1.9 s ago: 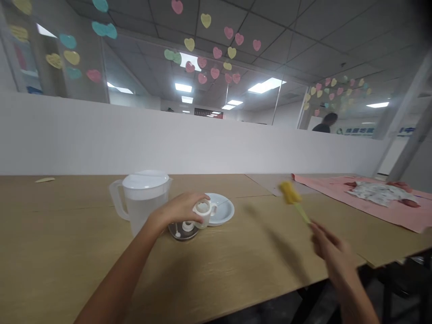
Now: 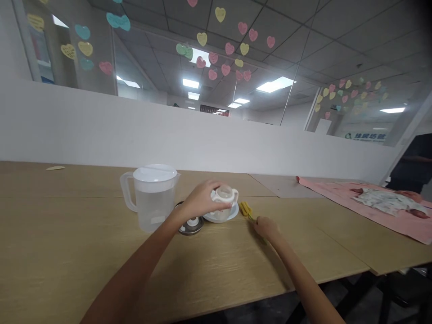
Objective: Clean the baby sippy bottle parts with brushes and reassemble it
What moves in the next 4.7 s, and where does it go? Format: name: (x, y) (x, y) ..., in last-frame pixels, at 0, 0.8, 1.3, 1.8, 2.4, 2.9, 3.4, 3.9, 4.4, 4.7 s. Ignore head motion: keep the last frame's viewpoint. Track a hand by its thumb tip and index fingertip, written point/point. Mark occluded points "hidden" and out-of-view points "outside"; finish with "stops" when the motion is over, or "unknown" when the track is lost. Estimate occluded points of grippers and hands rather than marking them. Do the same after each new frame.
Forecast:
clear sippy bottle with white handles: (223, 201) (224, 236) (225, 231) stops
yellow sponge brush with green handle: (252, 218) (269, 220) stops
thin wire straw brush: hidden (214, 203) (231, 195) (228, 197) (235, 196) (234, 195) (233, 192) stops
clear straw with round disc and white tip: (182, 227) (182, 227) (182, 227) (206, 210) (238, 187) (237, 192) (240, 190) (240, 192) stops
left hand: (230, 202)/(227, 185) (228, 241)/(233, 218) unknown
right hand: (257, 223)/(257, 225) (220, 203)/(218, 204) (237, 190)/(238, 191) (230, 194)/(231, 190) (243, 189)/(245, 187) (242, 188)/(243, 187) (238, 188)/(238, 187) (232, 191)/(233, 191) (228, 192)/(225, 193) (231, 191)/(226, 196)

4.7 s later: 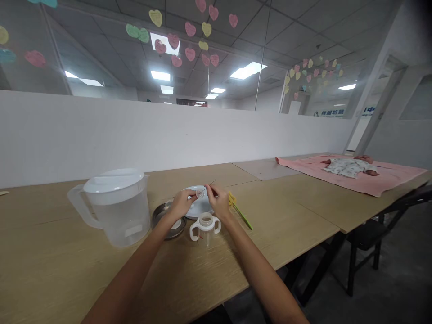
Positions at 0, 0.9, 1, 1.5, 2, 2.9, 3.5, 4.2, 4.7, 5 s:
thin wire straw brush: (209, 186) hidden hidden hidden (209, 199) (208, 199) (209, 198) (213, 197) (215, 200) (212, 201)
clear straw with round disc and white tip: (200, 193) (198, 191) (200, 190) (197, 186) (197, 186) (197, 187) (196, 201) (195, 204) (197, 197) (195, 198)
left hand: (200, 194)/(203, 196) (202, 191)/(206, 194) (203, 190)/(207, 193) (195, 187)/(199, 187) (195, 185)/(197, 184) (197, 188)/(199, 191) (193, 202)/(196, 207) (191, 203)/(198, 204) (193, 196)/(198, 196) (192, 196)/(197, 197)
right hand: (207, 187)/(204, 192) (204, 191)/(202, 195) (203, 191)/(202, 195) (275, 178)/(265, 183) (217, 187)/(216, 192) (217, 190)/(215, 196) (220, 189)/(218, 194) (227, 186)/(224, 189) (227, 187)/(223, 192) (223, 188)/(220, 192)

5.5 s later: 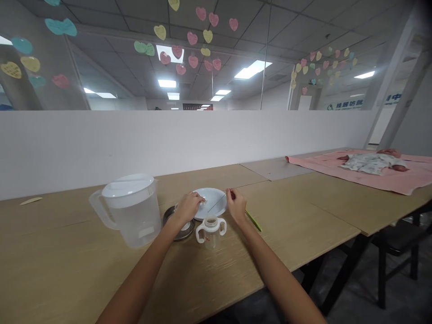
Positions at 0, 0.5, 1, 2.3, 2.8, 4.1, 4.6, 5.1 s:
thin wire straw brush: (217, 202) (218, 200) (221, 201) (216, 205) (221, 203) (211, 205) (211, 205) (205, 207)
clear straw with round disc and white tip: (203, 202) (202, 193) (204, 193) (204, 192) (214, 194) (212, 221) stops
white screw collar with nipple: (186, 226) (186, 226) (186, 226) (186, 226) (186, 226) (185, 224) (196, 199) (209, 196)
left hand: (200, 202)/(205, 203) (200, 193)/(203, 193) (201, 193)/(205, 192) (200, 193)/(205, 193) (211, 195)/(216, 197) (182, 221)/(184, 221) (192, 198)/(192, 199) (207, 197)/(209, 195)
right hand: (228, 190)/(226, 194) (227, 193)/(227, 197) (229, 192)/(229, 197) (228, 195)/(228, 200) (227, 196)/(227, 202) (226, 195)/(227, 206) (223, 194)/(223, 194) (211, 203)/(213, 191)

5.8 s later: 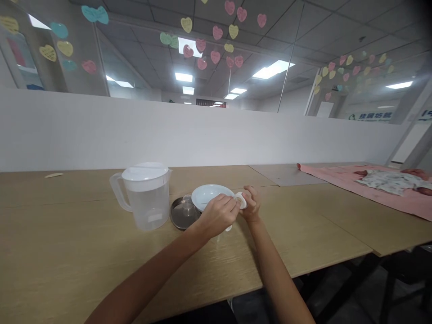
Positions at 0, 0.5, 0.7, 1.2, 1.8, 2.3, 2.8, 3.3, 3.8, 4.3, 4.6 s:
clear sippy bottle with white handles: (227, 228) hidden hidden hidden (216, 225) (209, 230) stops
white screw collar with nipple: (240, 201) (240, 201) (240, 202) (239, 202) (233, 205) (217, 214) stops
left hand: (237, 206)/(238, 205) (235, 207)/(236, 209) (234, 206)/(235, 207) (235, 209)/(237, 210) (215, 229)/(210, 207) (219, 232)/(216, 213) stops
right hand: (234, 201)/(240, 195) (235, 203)/(240, 198) (235, 203)/(239, 196) (232, 199)/(238, 195) (231, 205)/(231, 193) (216, 217)/(219, 204) (216, 216)/(216, 206) (222, 213)/(218, 205) (218, 223)/(214, 218) (222, 212)/(216, 202) (223, 213)/(218, 209)

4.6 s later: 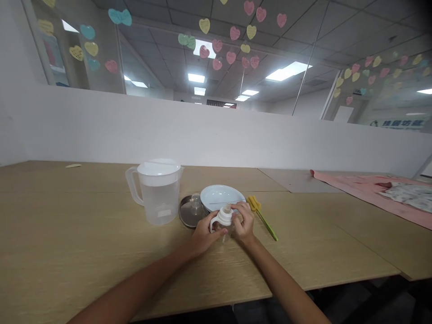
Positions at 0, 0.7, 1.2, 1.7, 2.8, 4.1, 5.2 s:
clear dome bottle cap: (194, 202) (194, 202) (194, 202) (194, 202) (196, 204) (225, 206) (225, 210)
left hand: (227, 230)/(224, 213) (226, 229)/(223, 213) (225, 229)/(223, 213) (223, 232)/(219, 209) (202, 209)/(200, 200) (226, 214)/(223, 197) (222, 222)/(221, 204)
right hand: (234, 213)/(229, 209) (225, 215)/(226, 203) (220, 214)/(223, 209) (222, 216)/(222, 212) (222, 215)/(222, 212) (221, 217)/(231, 200) (221, 219)/(226, 201)

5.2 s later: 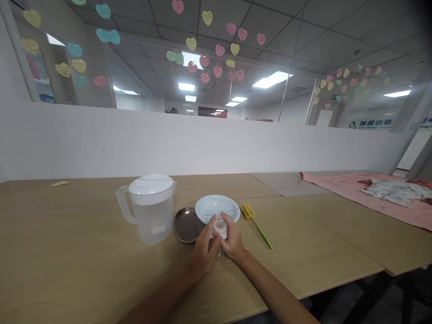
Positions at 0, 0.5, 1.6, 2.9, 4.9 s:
white screw collar with nipple: (220, 229) (220, 228) (222, 228) (223, 231) (228, 236)
clear dome bottle cap: (220, 224) (220, 223) (223, 223) (224, 223) (229, 214)
left hand: (218, 238)/(216, 218) (219, 238)/(215, 217) (222, 244)/(215, 217) (205, 234)/(198, 216) (217, 262)/(224, 228)
right hand: (216, 234)/(221, 215) (218, 233)/(220, 215) (219, 231)/(223, 214) (235, 224)/(242, 205) (228, 219)/(229, 212)

